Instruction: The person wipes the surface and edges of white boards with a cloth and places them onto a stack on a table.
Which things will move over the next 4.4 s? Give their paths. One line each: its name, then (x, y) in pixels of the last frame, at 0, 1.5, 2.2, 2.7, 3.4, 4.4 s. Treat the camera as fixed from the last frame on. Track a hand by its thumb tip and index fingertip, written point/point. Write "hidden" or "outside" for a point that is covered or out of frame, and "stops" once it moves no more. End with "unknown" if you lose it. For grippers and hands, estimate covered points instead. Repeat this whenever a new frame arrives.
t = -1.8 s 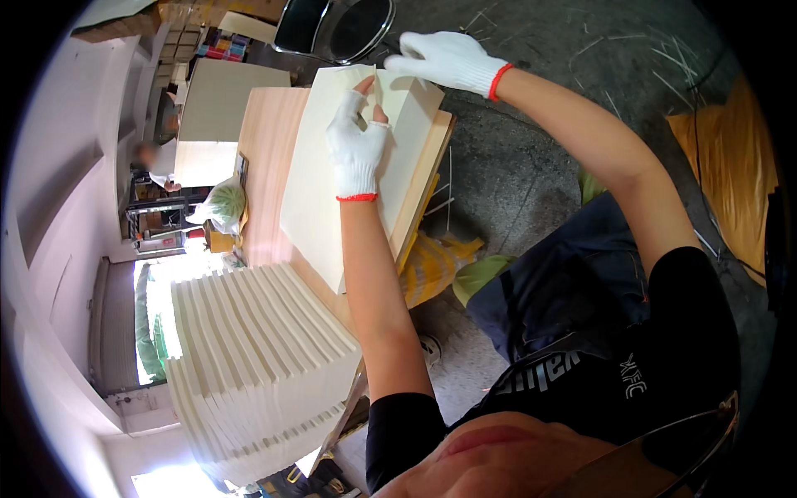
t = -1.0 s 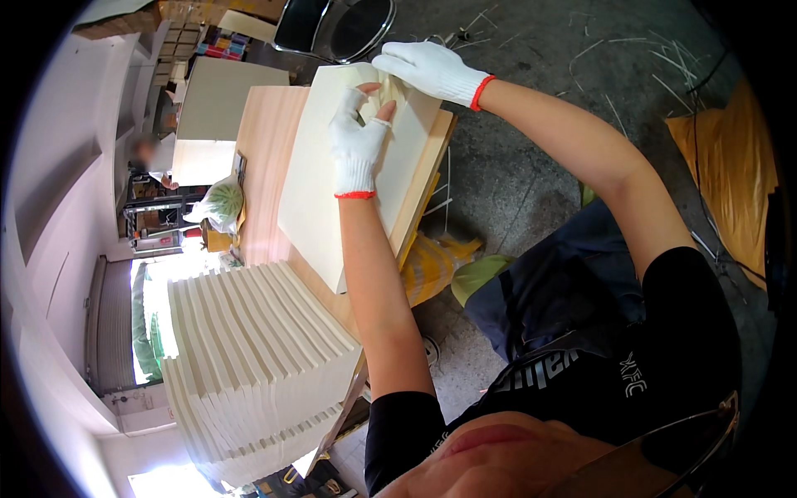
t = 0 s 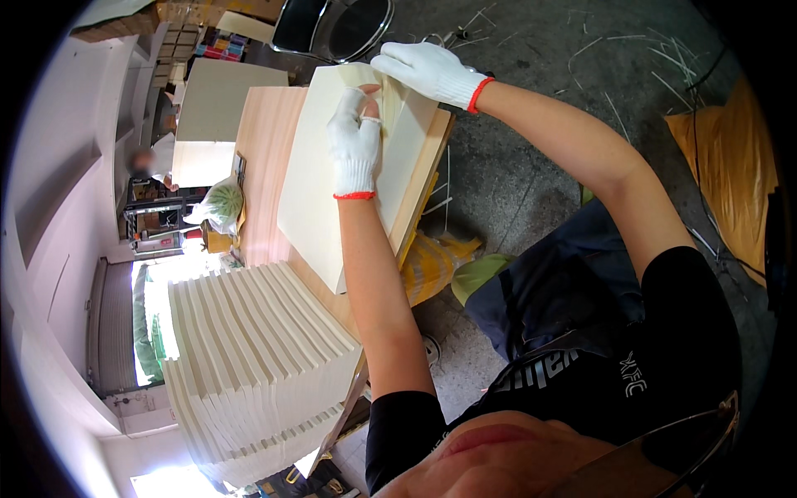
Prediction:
bundle of white sheets: (326, 174) (320, 172) (331, 179) (336, 177) (325, 173) (214, 290)
left hand: (385, 105)/(375, 88) (393, 105)/(380, 87) (388, 93)/(372, 71) (391, 87)/(381, 78) (370, 137)/(351, 119) (202, 316)/(203, 304)
right hand: (381, 65)/(385, 67) (390, 63)/(388, 67) (419, 137)/(392, 99) (420, 132)/(395, 95) (411, 139)/(378, 108) (358, 294)/(329, 255)

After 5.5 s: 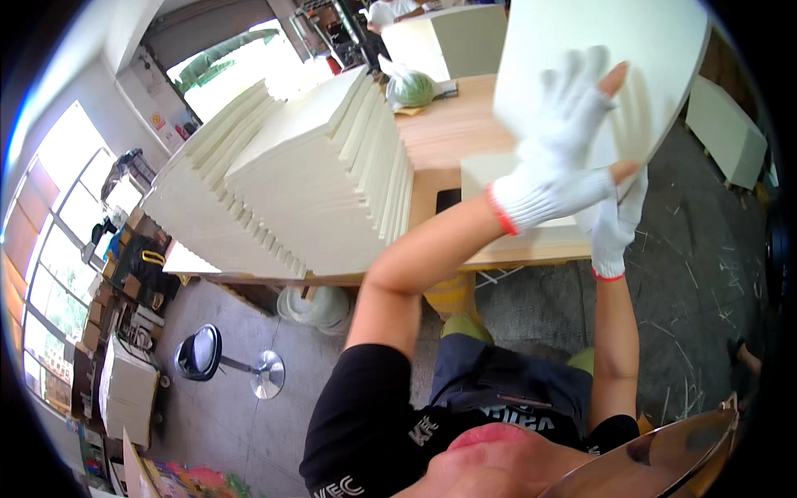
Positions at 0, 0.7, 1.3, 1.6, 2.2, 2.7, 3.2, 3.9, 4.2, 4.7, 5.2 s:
bundle of white sheets: (598, 68) (278, 71) (280, 116) (282, 117) (287, 116) (286, 116) (284, 117) (293, 116) (320, 89) stops
bundle of white sheets: (492, 174) (492, 174) (492, 174) (492, 174) (492, 174) (492, 174) (492, 174) (492, 174) (492, 174) (492, 174) (516, 185)
left hand: (616, 164)/(605, 59) (181, 129)/(183, 114) (226, 172)/(224, 154) (226, 175)/(224, 161) (224, 174)/(218, 178) (226, 174)/(217, 182) (223, 176)/(216, 185) (228, 152)/(225, 141) (289, 134)/(292, 121) (447, 152)/(458, 133) (571, 205)/(581, 199)
right hand: (604, 185)/(628, 155) (307, 26)/(309, 8) (303, 123)/(319, 102) (308, 127)/(312, 110) (315, 126)/(313, 113) (314, 128)/(314, 114) (312, 131)/(314, 115) (325, 175)/(312, 146) (451, 236)/(442, 214) (632, 217)/(634, 225) (597, 191)/(604, 198)

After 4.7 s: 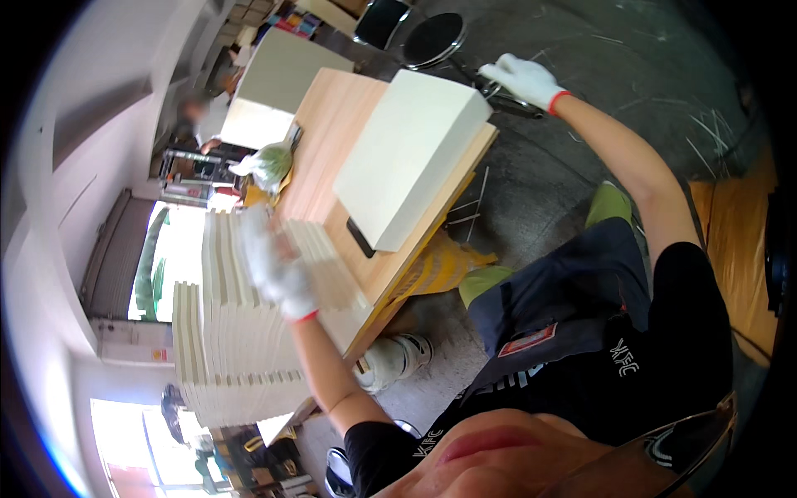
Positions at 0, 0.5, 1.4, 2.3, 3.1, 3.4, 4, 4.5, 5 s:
bundle of white sheets: (401, 149) (379, 162) stops
left hand: (281, 232)/(272, 212) (432, 123)/(435, 109) (433, 117)/(430, 97) (442, 116)/(440, 104) (449, 121)/(439, 107) (447, 121)/(439, 107) (449, 119)/(442, 107) (446, 117)/(442, 106) (442, 112)/(438, 101)
right hand: (486, 71)/(501, 71) (433, 91)/(449, 86) (443, 82)/(458, 90) (445, 82)/(452, 84) (447, 84)/(447, 84) (445, 83)/(451, 86) stops

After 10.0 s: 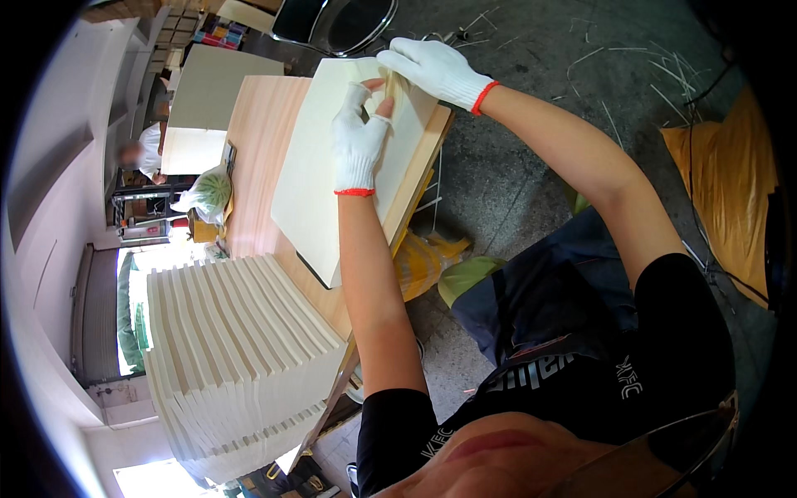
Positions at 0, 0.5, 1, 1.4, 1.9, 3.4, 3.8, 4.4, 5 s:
right hand: (387, 59)/(394, 63) (388, 60)/(392, 62) (387, 60)/(394, 63) (388, 60)/(392, 60) (388, 60)/(395, 61) (388, 59)/(400, 64) (394, 68)/(420, 64) (388, 60)/(391, 62) (390, 62)/(396, 66)

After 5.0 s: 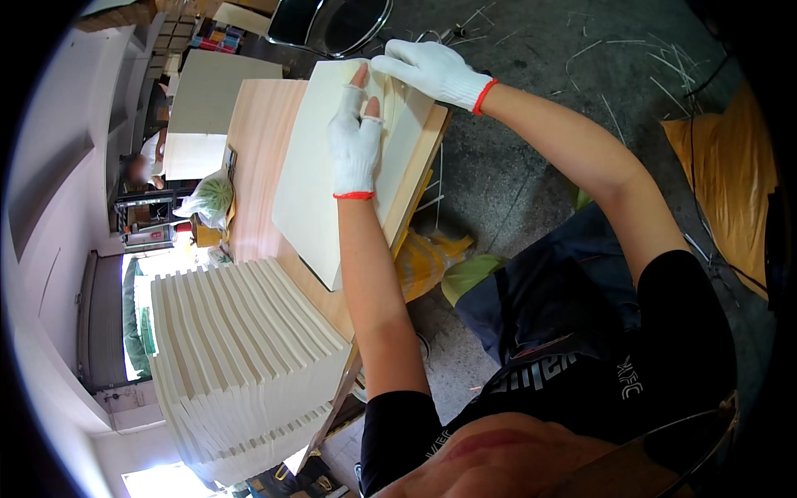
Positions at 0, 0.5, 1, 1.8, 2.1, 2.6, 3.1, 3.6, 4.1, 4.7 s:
bundle of white sheets: (321, 172) (321, 171) (321, 172) (321, 170) (323, 170) (321, 170) (330, 158) (217, 196) (204, 282) (153, 310)
left hand: (377, 98)/(374, 80) (388, 102)/(378, 86) (390, 103)/(379, 90) (391, 103)/(379, 87) (384, 101)/(379, 85) (392, 111)/(381, 88) (386, 130)/(356, 87) (230, 197)/(222, 195) (191, 296)/(188, 290) (151, 310)/(148, 303)
right hand: (384, 62)/(391, 65) (383, 62)/(391, 64) (384, 63)/(393, 65) (384, 61)/(394, 64) (384, 62)/(398, 66) (385, 63)/(401, 61) (418, 142)/(391, 109) (404, 144)/(379, 109) (354, 288)/(323, 250) (271, 260)/(226, 248)

